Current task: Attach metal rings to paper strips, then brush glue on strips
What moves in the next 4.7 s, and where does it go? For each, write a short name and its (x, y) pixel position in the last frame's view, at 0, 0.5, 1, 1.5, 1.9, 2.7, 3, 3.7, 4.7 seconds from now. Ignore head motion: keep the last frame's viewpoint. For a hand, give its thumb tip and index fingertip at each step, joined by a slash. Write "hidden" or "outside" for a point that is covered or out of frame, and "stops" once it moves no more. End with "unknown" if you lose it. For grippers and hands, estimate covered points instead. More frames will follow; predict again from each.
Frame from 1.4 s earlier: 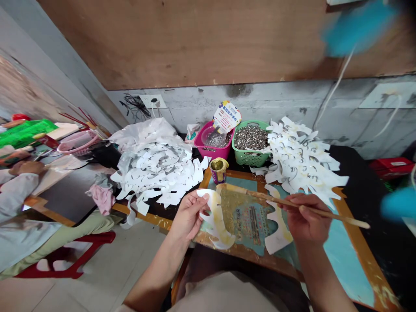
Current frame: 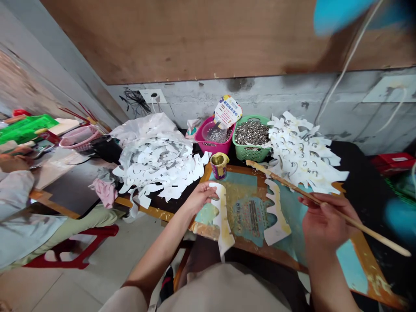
long wooden glue brush: (322, 205) (286, 216) (272, 215) (273, 219) (274, 225) (278, 225) (283, 224) (273, 220) (275, 219)
white notched paper strip: (222, 217) (218, 209) (218, 205) stops
left hand: (221, 188)/(219, 190) (214, 195)/(214, 189) (219, 235)/(217, 215) (219, 234)/(217, 221) (218, 234)/(217, 220) (217, 232)/(216, 224) (213, 231)/(214, 225) (213, 233)/(214, 226) (211, 233)/(214, 230)
right hand: (323, 205)/(320, 199) (279, 215)/(276, 210) (266, 213)/(261, 212) (267, 218)/(263, 218) (267, 224)/(262, 226) (276, 223)/(272, 221) (288, 225)/(282, 221) (276, 220)/(272, 218) (269, 214)/(266, 210)

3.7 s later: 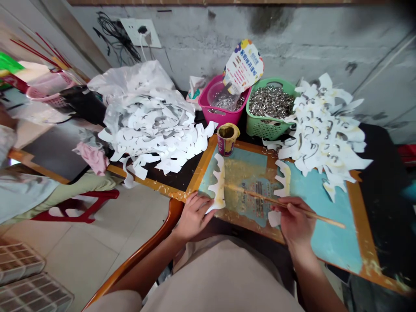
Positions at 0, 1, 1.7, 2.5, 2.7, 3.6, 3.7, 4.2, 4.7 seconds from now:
long wooden glue brush: (283, 205) (287, 205) (288, 212) (281, 211) (277, 213) (297, 195) (312, 195) (363, 219) (357, 224)
white notched paper strip: (220, 183) (220, 183) (220, 183) (217, 188) (216, 187) (208, 199) (209, 195) (276, 160) (263, 180)
left hand: (214, 210)/(216, 204) (213, 210)/(215, 208) (208, 206)/(208, 201) (216, 205)/(209, 206) (212, 207)/(206, 200) (204, 208)/(196, 204) (206, 207)/(198, 203) (273, 174)/(263, 162) (251, 190)/(249, 187)
right hand: (286, 205)/(282, 203) (281, 199)/(278, 195) (290, 210)/(286, 206) (286, 211)/(282, 207) (282, 212)/(277, 209) (295, 199)/(295, 191) (312, 201)/(312, 192) (371, 226)/(366, 218) (362, 228)/(356, 220)

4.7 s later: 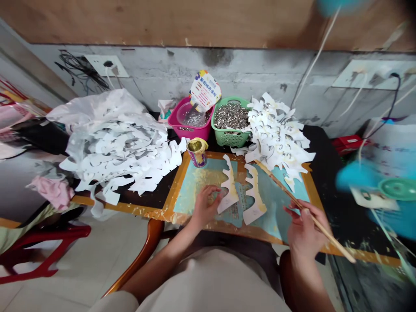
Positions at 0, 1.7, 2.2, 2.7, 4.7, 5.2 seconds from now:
long wooden glue brush: (301, 206) hidden hidden (197, 135) hidden hidden
white notched paper strip: (231, 184) hidden hidden (205, 187) stops
white notched paper strip: hidden hidden (150, 177) (151, 174) (170, 200) (170, 200)
small purple glue cup: (197, 152) (197, 152) (197, 152) (197, 152) (191, 151) (188, 152)
left hand: (222, 195)/(221, 193) (148, 188)/(152, 187) (164, 197)/(161, 197) (174, 196)/(180, 191) (203, 163)/(190, 149) (195, 167)/(177, 150)

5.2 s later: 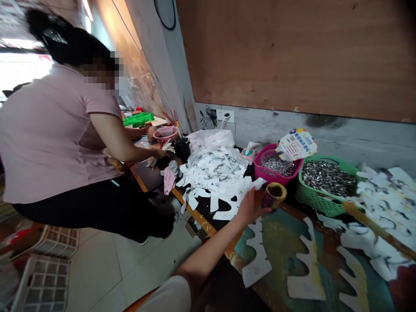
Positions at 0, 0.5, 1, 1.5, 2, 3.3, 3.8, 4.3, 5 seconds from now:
long wooden glue brush: hidden hidden (332, 276) (317, 297) outside (329, 306) (337, 301) (337, 288) (335, 285)
left hand: (271, 212)/(256, 187) (246, 240)/(249, 229) (255, 272)/(257, 250) (259, 282)/(260, 255) (259, 280)/(259, 259) (259, 289)/(258, 261) (257, 280)/(257, 264) (256, 277)/(256, 265) (256, 275)/(256, 270)

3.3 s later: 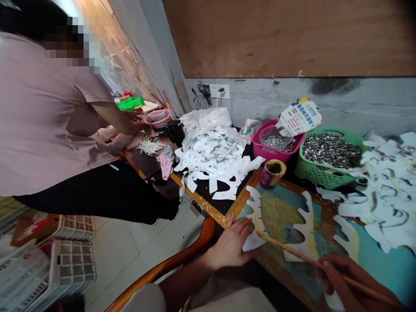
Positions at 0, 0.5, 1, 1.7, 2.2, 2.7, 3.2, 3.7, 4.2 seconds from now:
long wooden glue brush: (322, 267) (330, 263) (331, 252) (329, 250) (352, 262) (330, 256) (332, 240) (359, 221) (298, 155)
left hand: (256, 257)/(256, 234) (255, 249)/(254, 236) (254, 247)/(254, 237) (254, 245)/(253, 241) (251, 241)/(254, 243) (245, 243)/(249, 245) (244, 245)/(247, 247) (245, 249)/(247, 248) (262, 197)/(253, 175)
right hand: (323, 264)/(322, 254) (315, 255)/(317, 258) (326, 249)/(329, 255) (325, 244)/(333, 255) (340, 250)/(346, 262) (326, 248)/(333, 259) (327, 236)/(332, 244) (359, 217)/(365, 221) (289, 155)/(297, 161)

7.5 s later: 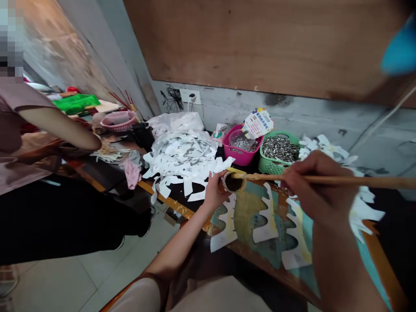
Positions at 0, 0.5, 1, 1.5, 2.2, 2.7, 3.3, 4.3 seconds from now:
long wooden glue brush: (322, 179) (269, 181) (308, 207) (303, 219) (276, 219) (272, 213) (274, 210) (276, 205)
small purple glue cup: (232, 181) (234, 180) (243, 175) (245, 172) stops
left hand: (231, 189)/(227, 174) (228, 186)/(225, 174) (240, 186)/(235, 177) (244, 188)/(238, 171) (221, 211)/(231, 209) (222, 213)/(230, 211) stops
right hand: (279, 176)/(288, 184) (254, 178)/(262, 187) (322, 201)/(333, 212) (307, 217)/(311, 214) (268, 215)/(265, 218) (268, 211)/(265, 214) (270, 207)/(268, 211) (272, 201)/(268, 200)

